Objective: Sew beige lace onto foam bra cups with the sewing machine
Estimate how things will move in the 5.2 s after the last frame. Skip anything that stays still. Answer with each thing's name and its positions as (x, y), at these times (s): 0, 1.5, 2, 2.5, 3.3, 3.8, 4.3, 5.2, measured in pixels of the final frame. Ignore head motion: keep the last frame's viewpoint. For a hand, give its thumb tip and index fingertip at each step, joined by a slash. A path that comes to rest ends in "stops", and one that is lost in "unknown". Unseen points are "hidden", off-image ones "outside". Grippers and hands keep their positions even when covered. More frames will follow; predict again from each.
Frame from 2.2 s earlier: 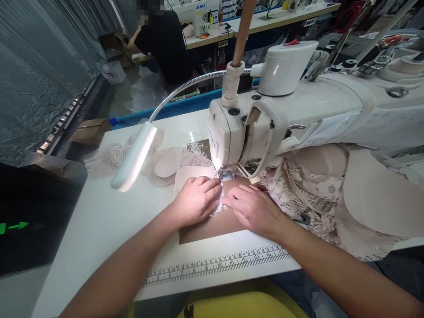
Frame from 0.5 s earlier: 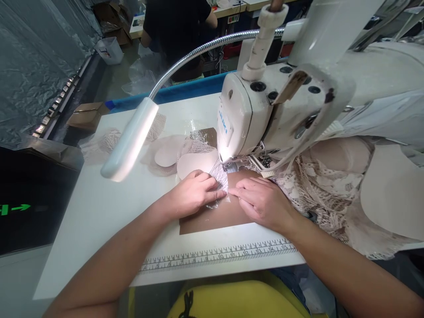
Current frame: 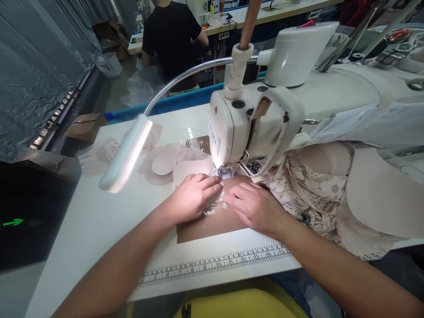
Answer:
foam bra cup with beige lace: (196, 177) (186, 182) (191, 193) (193, 194) (192, 187) (191, 188) (190, 186) (187, 175)
left hand: (210, 197)/(222, 188) (210, 194)/(210, 184) (216, 195)/(222, 185) (218, 195)/(223, 183) (217, 202)/(214, 205) (220, 201)/(222, 193) (218, 198)/(222, 188) (207, 192)/(217, 184)
right hand: (235, 201)/(226, 202) (237, 189)/(223, 182) (237, 190)/(224, 188) (234, 194)/(224, 196) (236, 197)/(227, 193) (230, 202)/(231, 208) (231, 198)/(232, 205) (236, 196)/(224, 193)

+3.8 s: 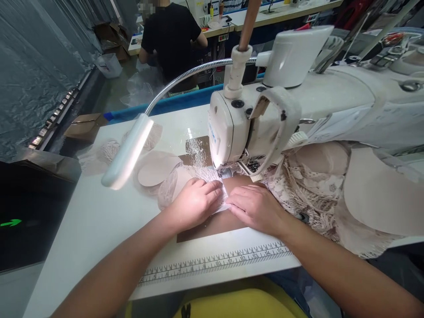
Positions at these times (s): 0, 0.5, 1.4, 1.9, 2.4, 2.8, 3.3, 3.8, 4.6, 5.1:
foam bra cup with beige lace: (191, 187) (190, 186) (187, 175) (184, 170) (177, 172) (205, 214) (205, 215) (207, 229) (209, 246) (210, 250)
black thread snips: hidden hidden hidden hidden hidden hidden (263, 240) (243, 226) (215, 205) (217, 206)
left hand: (220, 201)/(222, 193) (218, 197)/(222, 187) (206, 191)/(217, 184) (202, 182)/(211, 172) (200, 179)/(203, 169) (218, 250)/(235, 251) (199, 192)/(196, 170) (207, 202)/(211, 195) (213, 212)/(216, 211) (217, 218)/(202, 223)
right hand: (229, 201)/(231, 207) (231, 197)/(232, 204) (235, 196)/(224, 193) (233, 191)/(221, 184) (272, 213)/(253, 202) (285, 210)/(262, 198) (271, 241)/(263, 238) (234, 207)/(219, 193) (216, 207)/(210, 206) (213, 211)/(207, 207)

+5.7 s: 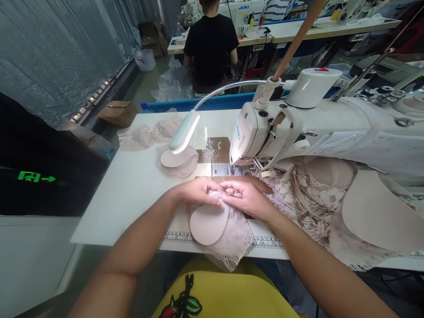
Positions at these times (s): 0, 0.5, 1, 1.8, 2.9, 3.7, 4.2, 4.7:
foam bra cup with beige lace: (218, 225) (224, 224) (225, 228) (257, 232) stops
foam bra cup with beige lace: (178, 160) (178, 160) (178, 160) (189, 193) (197, 215) (200, 215) stops
black thread snips: (229, 193) (237, 193) (239, 199) (247, 212) (230, 185) (224, 187) (224, 188) (227, 185)
left hand: (222, 204)/(223, 201) (214, 197)/(223, 181) (221, 199)/(220, 197) (200, 171)/(195, 174) (217, 193)/(216, 191) stops
right hand: (223, 196)/(219, 188) (225, 196)/(224, 196) (227, 201)/(226, 202) (253, 212)/(249, 218) (219, 190)/(218, 189) (221, 190)/(219, 189) (220, 191)/(218, 187) (222, 187)/(221, 186)

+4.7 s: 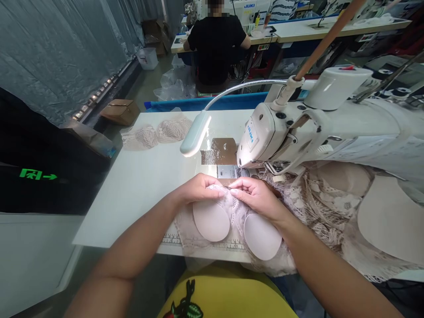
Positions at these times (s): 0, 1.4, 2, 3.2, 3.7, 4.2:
foam bra cup with beige lace: (211, 220) (214, 219) (206, 215) (209, 217) (208, 222) (202, 219)
black thread snips: (235, 188) (240, 188) (236, 191) (228, 191) (230, 187) (270, 219)
left hand: (225, 196)/(223, 195) (212, 204)/(216, 198) (221, 195)/(219, 190) (229, 196)/(221, 200) (228, 195)/(225, 200) (202, 176)/(208, 181)
right hand: (230, 190)/(228, 189) (226, 193)/(233, 198) (224, 192)/(225, 196) (227, 196)/(228, 193) (228, 189)/(229, 189) (263, 222)/(269, 221)

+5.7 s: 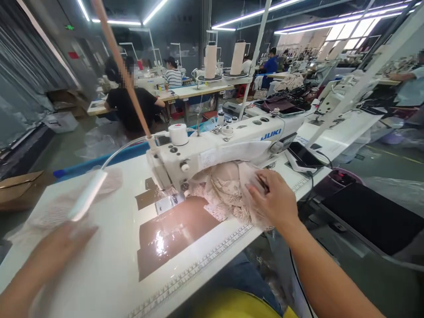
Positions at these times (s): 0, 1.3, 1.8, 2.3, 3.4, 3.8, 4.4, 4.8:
foam bra cup with beige lace: hidden (138, 316) outside outside (27, 306) stops
foam bra cup with beige lace: hidden hidden (115, 245) (120, 240) (163, 280) (185, 302) (185, 286) outside
black thread snips: (262, 184) (214, 229) (125, 266) (212, 226) (233, 224) stops
right hand: (248, 186)/(250, 179) (215, 236)/(202, 234) (111, 282)/(116, 281) (207, 237)/(204, 225) unknown

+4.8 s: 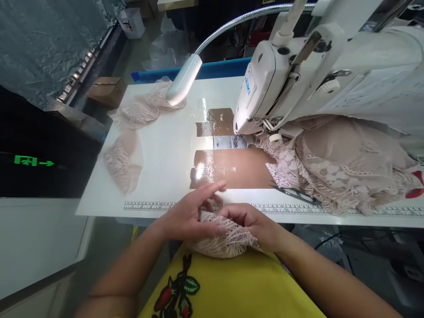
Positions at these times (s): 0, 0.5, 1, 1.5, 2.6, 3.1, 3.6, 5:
foam bra cup with beige lace: (224, 236) (223, 215) (221, 186) (222, 196) (218, 214) (227, 211) (199, 146) (210, 150)
left hand: (225, 233)/(230, 187) (214, 195)/(206, 212) (211, 189)/(223, 176) (190, 228)/(190, 231) (221, 194)/(217, 198) (234, 187)/(227, 192) (216, 147)/(214, 156) (231, 147)/(237, 142)
right hand: (224, 234)/(220, 229) (241, 186)/(231, 201) (235, 188)/(257, 206) (237, 186)/(236, 183) (223, 192)/(220, 187) (233, 184)/(237, 190) (255, 157)/(246, 158) (248, 156)/(236, 150)

